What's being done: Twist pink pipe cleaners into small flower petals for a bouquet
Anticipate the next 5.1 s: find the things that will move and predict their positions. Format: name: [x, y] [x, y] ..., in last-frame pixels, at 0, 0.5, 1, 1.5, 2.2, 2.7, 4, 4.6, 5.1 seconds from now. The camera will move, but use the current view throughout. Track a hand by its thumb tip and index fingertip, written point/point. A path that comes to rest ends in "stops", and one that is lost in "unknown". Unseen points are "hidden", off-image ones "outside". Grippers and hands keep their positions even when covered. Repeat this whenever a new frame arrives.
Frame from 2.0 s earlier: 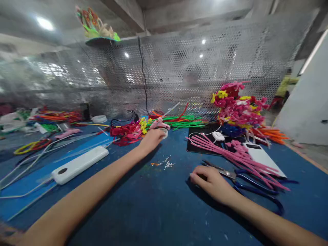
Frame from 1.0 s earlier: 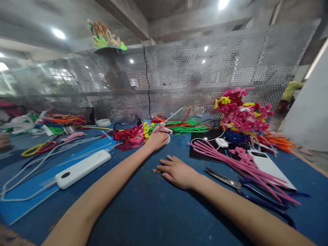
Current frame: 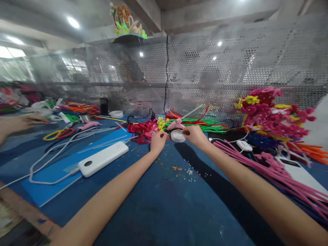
small round white bead dish: [178, 136] [175, 135] [176, 135] [175, 136] [176, 137] [177, 137] [180, 145] stops
left hand: [168, 134]/[166, 131] [168, 133]/[166, 130] [169, 133]/[168, 132] [171, 135]/[170, 132] [176, 134]/[175, 132] [176, 135]/[175, 132] [175, 140]/[176, 139] [166, 133]/[168, 137] [167, 134]/[169, 138]
right hand: [181, 137]/[182, 134] [170, 138]/[183, 129] [171, 138]/[181, 130] [174, 138]/[179, 133] [175, 138]/[177, 133] [177, 137]/[178, 131] [179, 138]/[180, 135] [174, 134]/[173, 131] [172, 132]/[171, 129]

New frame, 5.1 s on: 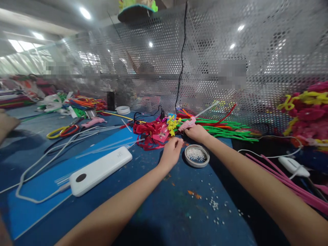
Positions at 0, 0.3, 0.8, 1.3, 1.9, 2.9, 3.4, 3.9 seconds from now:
left hand: [182, 140]/[184, 145] [181, 140]/[183, 145] [182, 141]/[184, 146] [183, 140]/[185, 145] [182, 140]/[184, 146] [184, 139]/[186, 146] [187, 141]/[187, 147] [189, 142]/[189, 149]
right hand: [185, 136]/[185, 131] [186, 136]/[185, 133] [185, 143]/[183, 139] [196, 147]/[196, 148] [185, 136]/[185, 134] [201, 152]/[193, 151] [223, 229]/[205, 208] [219, 219]/[218, 225]

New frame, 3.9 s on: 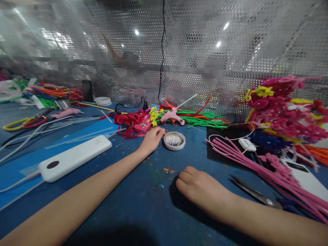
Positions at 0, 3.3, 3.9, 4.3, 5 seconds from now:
left hand: [165, 129]/[166, 136] [191, 186]/[203, 185] [194, 167]/[200, 170] [178, 134]/[183, 136] [189, 134]/[187, 133]
right hand: [184, 187]/[183, 192] [262, 176]/[258, 161] [251, 170]/[244, 167] [245, 167]/[241, 167] [243, 168]/[240, 167]

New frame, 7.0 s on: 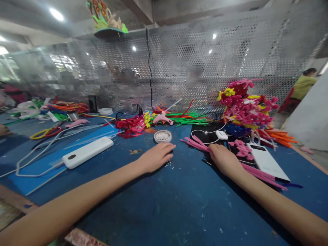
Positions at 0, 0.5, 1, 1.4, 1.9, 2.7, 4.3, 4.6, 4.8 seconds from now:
left hand: [172, 155]/[176, 147] [161, 169]/[169, 165] [163, 158]/[165, 162] [164, 134]/[165, 130] [163, 153]/[168, 149] unknown

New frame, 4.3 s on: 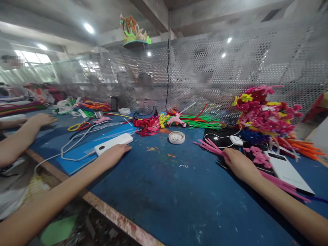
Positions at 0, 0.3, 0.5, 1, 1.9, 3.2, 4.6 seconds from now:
small bunch of pink pipe-cleaner petals: [258, 156] [258, 156] [258, 156] [258, 156] [258, 156] [271, 146] [283, 155]
left hand: [126, 151]/[132, 150] [128, 152]/[129, 157] [151, 141]/[154, 143] [188, 152]/[195, 151] [174, 167]/[183, 170] [184, 159]/[186, 164] [181, 133]/[183, 135]
right hand: [225, 156]/[223, 157] [225, 156]/[223, 156] [226, 156]/[223, 156] [226, 155]/[223, 155] [223, 154]/[226, 151] [272, 149]/[265, 151] [238, 184]/[232, 177]

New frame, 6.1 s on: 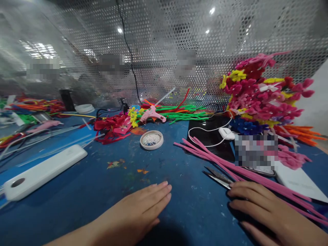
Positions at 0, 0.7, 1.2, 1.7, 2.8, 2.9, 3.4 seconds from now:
left hand: [152, 216]/[176, 199] [161, 226]/[151, 190] [160, 192]/[152, 193] [158, 180]/[149, 184] [149, 151]/[152, 155] [150, 151]/[151, 154] [148, 143]/[149, 142]

